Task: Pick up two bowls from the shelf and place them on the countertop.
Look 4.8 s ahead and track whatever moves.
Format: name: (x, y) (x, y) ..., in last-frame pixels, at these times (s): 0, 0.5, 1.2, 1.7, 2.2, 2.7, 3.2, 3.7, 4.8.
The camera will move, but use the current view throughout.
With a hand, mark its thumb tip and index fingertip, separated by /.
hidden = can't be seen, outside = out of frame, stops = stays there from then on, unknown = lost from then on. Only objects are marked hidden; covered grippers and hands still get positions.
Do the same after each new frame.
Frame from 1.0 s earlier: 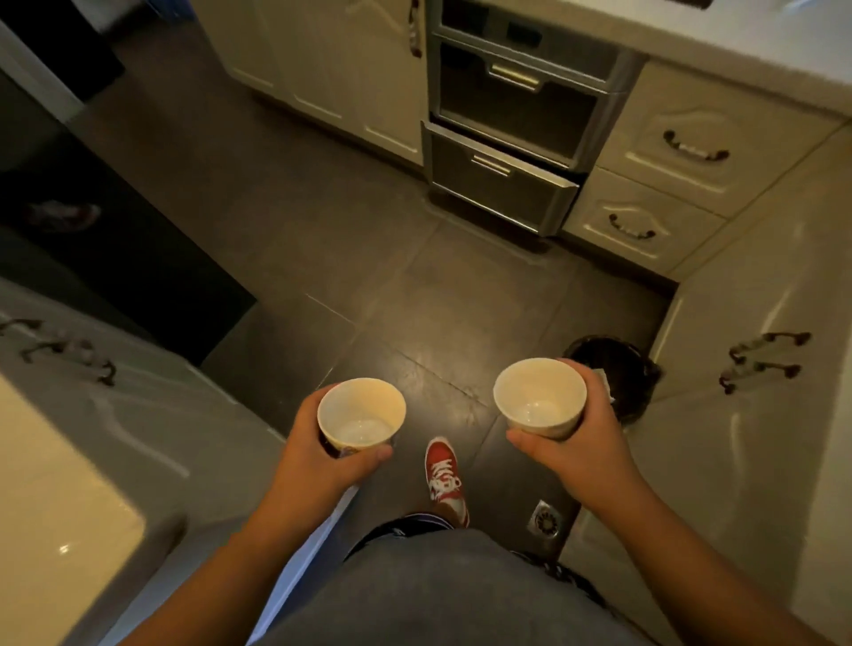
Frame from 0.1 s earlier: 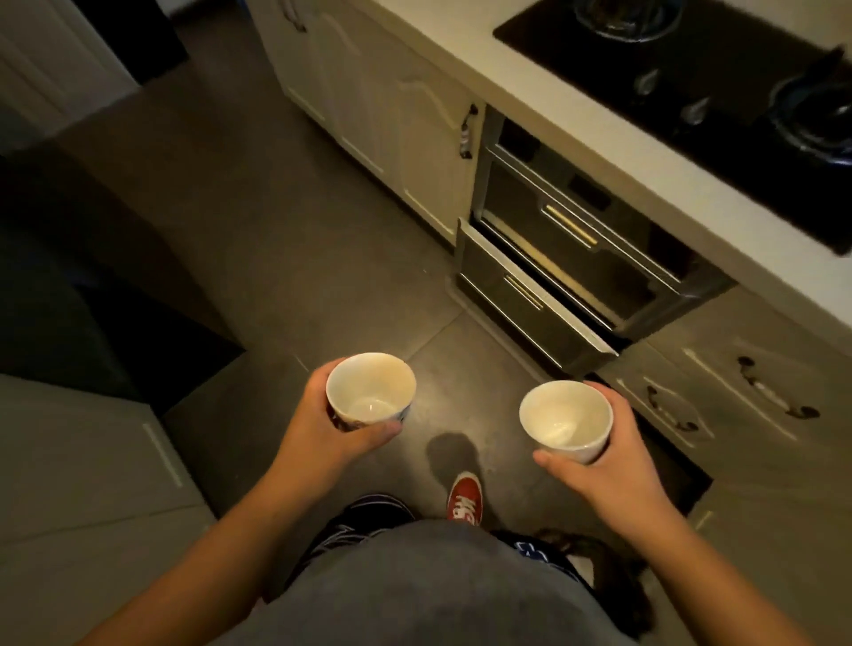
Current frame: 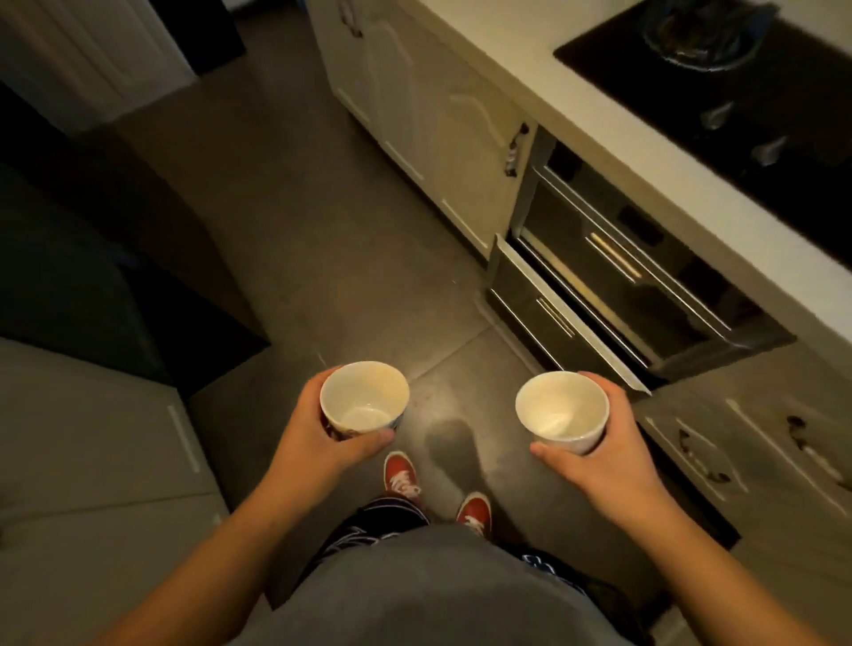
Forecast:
small white ceramic bowl: (363, 398) (270, 263) (314, 68) (233, 39) outside outside outside outside outside
small white ceramic bowl: (562, 410) (419, 191) (429, 47) outside outside outside outside outside outside
left hand: (391, 438)/(353, 372) (289, 268)/(250, 231) (332, 53)/(300, 30) (247, 17)/(213, 4) outside outside outside outside outside
right hand: (530, 456)/(578, 375) (405, 230)/(422, 160) (418, 81)/(431, 26) (323, 15)/outside outside outside outside outside outside

